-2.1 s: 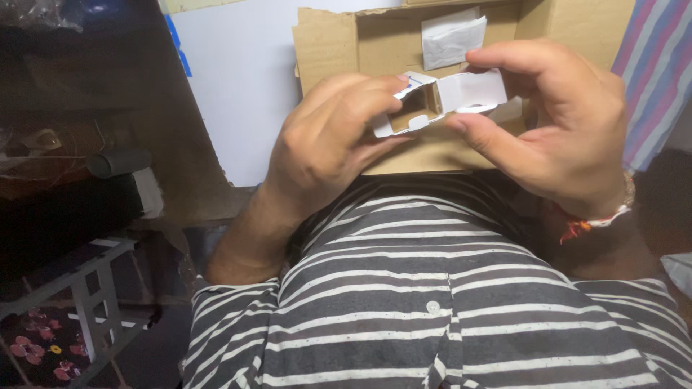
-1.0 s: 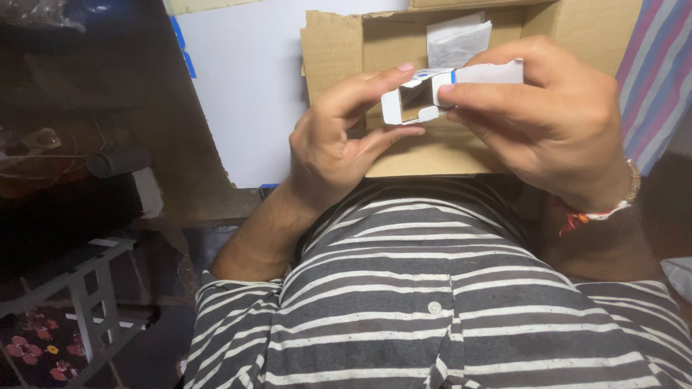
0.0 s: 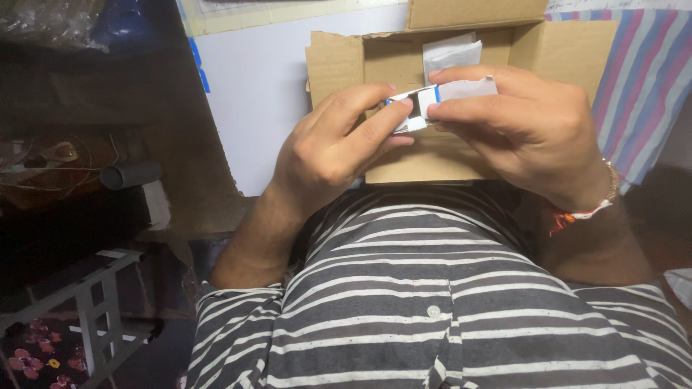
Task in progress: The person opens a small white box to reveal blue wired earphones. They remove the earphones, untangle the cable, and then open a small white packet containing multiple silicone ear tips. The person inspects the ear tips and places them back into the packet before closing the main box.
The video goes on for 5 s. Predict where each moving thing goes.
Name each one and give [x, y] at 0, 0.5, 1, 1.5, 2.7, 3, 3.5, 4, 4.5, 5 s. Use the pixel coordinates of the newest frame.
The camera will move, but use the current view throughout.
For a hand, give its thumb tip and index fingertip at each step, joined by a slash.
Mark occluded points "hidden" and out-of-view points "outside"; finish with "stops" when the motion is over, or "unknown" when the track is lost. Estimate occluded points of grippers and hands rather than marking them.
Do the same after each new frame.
left hand: [409, 139]/[405, 104] [417, 145]/[411, 116] [399, 133]/[416, 123] [403, 135]/[418, 127] [407, 137]/[411, 133] [411, 135]/[418, 132] [408, 131]/[420, 130] [413, 130]/[402, 114] [407, 133]/[412, 117] [402, 130]/[414, 116]
right hand: [440, 126]/[436, 105] [435, 130]/[434, 110] [441, 123]/[443, 95] [449, 123]/[463, 91] [423, 140]/[420, 112] [428, 127]/[432, 104] [428, 131]/[427, 117] [422, 134]/[431, 110] [422, 125]/[440, 108] [428, 129]/[443, 108]

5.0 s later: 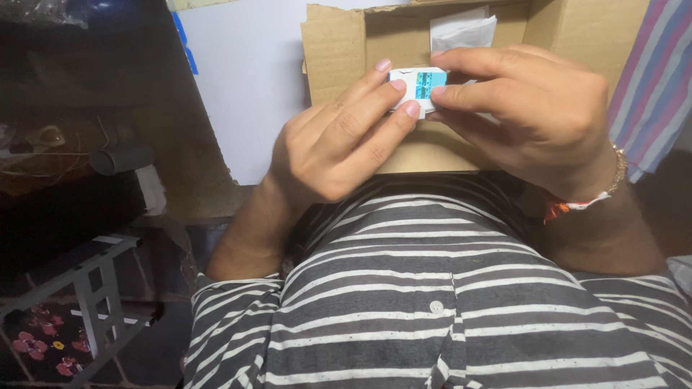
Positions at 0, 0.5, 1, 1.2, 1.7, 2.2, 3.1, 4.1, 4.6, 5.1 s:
small white Sony earphone box: [416, 89] [418, 89] [417, 89] [416, 87] [416, 86] [413, 88] [415, 88] [391, 78] [407, 85] [420, 65]
white paper sleeve: [468, 84] [468, 84] [468, 84] [468, 84] [468, 84] [468, 84] [468, 84] [468, 84] [499, 88] [546, 60]
left hand: [400, 115]/[413, 100] [398, 115]/[411, 103] [397, 118]/[415, 103] [411, 116]/[417, 98] [403, 124]/[420, 104] [414, 120]/[409, 104] [416, 117]/[403, 99] [398, 108]/[387, 82] [395, 86]/[393, 41] [436, 96]/[425, 42]
right hand: [429, 114]/[446, 91] [429, 113]/[445, 89] [429, 109]/[445, 93] [430, 110]/[443, 92] [434, 109]/[444, 93] [432, 114]/[434, 95] [433, 109]/[438, 92] [503, 106]/[538, 53] [511, 81]/[515, 64] [593, 51]/[599, 39]

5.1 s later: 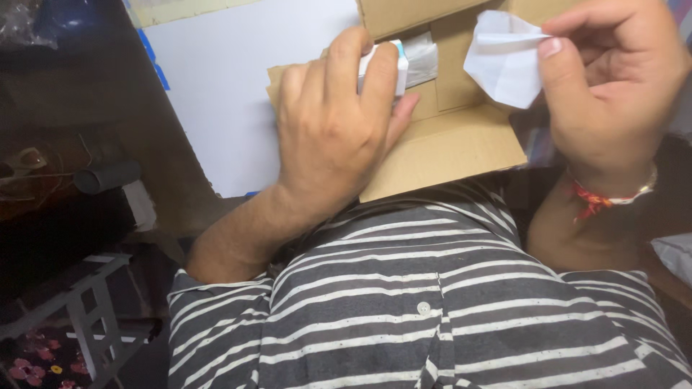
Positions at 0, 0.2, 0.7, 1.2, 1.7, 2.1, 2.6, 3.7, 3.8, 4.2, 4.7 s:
small white Sony earphone box: [386, 69] [415, 70] [398, 122] [398, 122] [398, 122] [398, 122] [398, 122] [415, 109] [418, 109] [424, 110] [433, 107]
white paper sleeve: [505, 59] [523, 65] [522, 82] [449, 92] [433, 77] [442, 76] [486, 68] [497, 87] [498, 90] [497, 74] [508, 63]
left hand: [408, 99]/[391, 47] [406, 116]/[425, 74] [440, 124]/[408, 3] [425, 83]/[431, 42] [398, 78]/[380, 68] [375, 72]/[375, 36] [385, 82]/[389, 42] [404, 111]/[424, 64] [408, 116]/[422, 71] [412, 129]/[429, 80] [423, 109]/[446, 90]
right hand: [556, 48]/[561, 37] [587, 52]/[591, 38] [604, 71]/[591, 62] [599, 49]/[544, 9] [442, 164]/outside [504, 72]/[550, 1] [579, 61]/[621, 16] [544, 69]/[538, 59] [548, 70]/[541, 61] [565, 63]/[562, 50] [576, 57]/[579, 45]

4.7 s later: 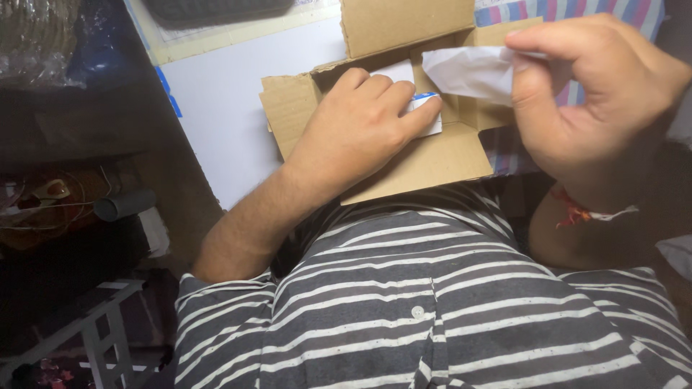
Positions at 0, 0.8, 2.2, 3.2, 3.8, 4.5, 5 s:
small white Sony earphone box: [416, 117] hidden [418, 116] [367, 123] stops
white paper sleeve: [478, 72] [489, 68] [429, 79] [416, 64] stops
blue wired earphones: hidden hidden hidden outside outside [501, 41] [469, 100]
left hand: [409, 119]/[429, 101] [421, 111]/[417, 96] [366, 125]/[368, 124] [319, 102]/[328, 80] [320, 99]/[326, 77] [397, 112]/[384, 23] [421, 106]/[442, 69]
right hand: [540, 64]/[541, 53] [550, 58]/[553, 46] [499, 53]/[500, 44] outside outside [541, 14]/outside [467, 112]/[481, 70]

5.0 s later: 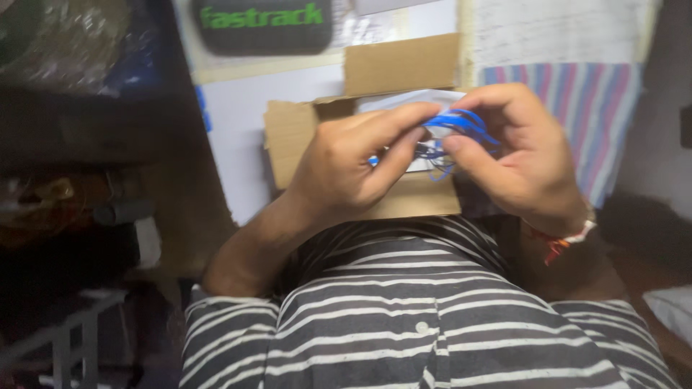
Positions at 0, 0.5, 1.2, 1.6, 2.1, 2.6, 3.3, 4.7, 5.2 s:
blue wired earphones: [454, 135] [513, 136] [412, 110] [401, 118] [384, 108] [395, 123] [389, 139] [333, 107] [390, 137]
left hand: [413, 140]/[430, 110] [469, 139]/[474, 122] [290, 134]/[299, 102] [294, 137]/[304, 109] [264, 140]/[265, 99] [258, 122]/[259, 107] [361, 137]/[363, 114] [325, 157]/[323, 148] [357, 152]/[353, 128]
right hand: [454, 145]/[463, 110] [547, 134]/[551, 126] [477, 103]/[487, 100] [485, 85]/[470, 74] [562, 73]/[537, 89] [514, 92]/[513, 24] [419, 126]/[419, 125] [445, 146]/[442, 141] [425, 116]/[426, 104]

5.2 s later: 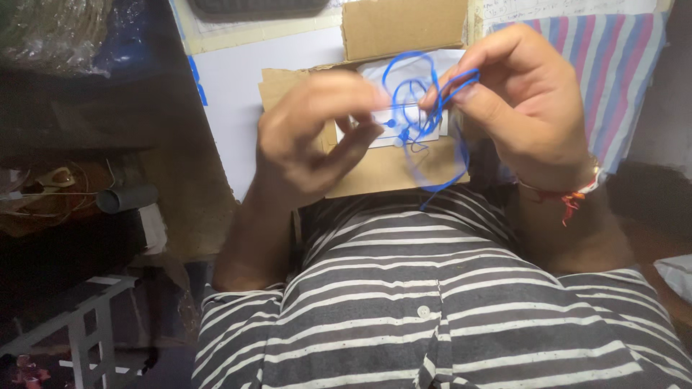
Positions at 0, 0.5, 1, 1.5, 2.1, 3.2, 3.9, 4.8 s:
blue wired earphones: [422, 108] [416, 117] [400, 103] [408, 107] [422, 117] [440, 106] [408, 111] [400, 88]
left hand: [384, 123]/[383, 94] [407, 165]/[390, 139] [370, 118]/[360, 62] [382, 112]/[379, 50] [408, 118]/[411, 62] [412, 124]/[415, 109] [360, 98]/[359, 57] [261, 94]/[241, 85]
right hand: [463, 87]/[465, 73] [511, 55]/[502, 65] [666, 111]/[608, 143] [468, 159]/[442, 133] [464, 163]/[447, 143] [588, 138]/[551, 159] [618, 50]/[569, 66] unknown

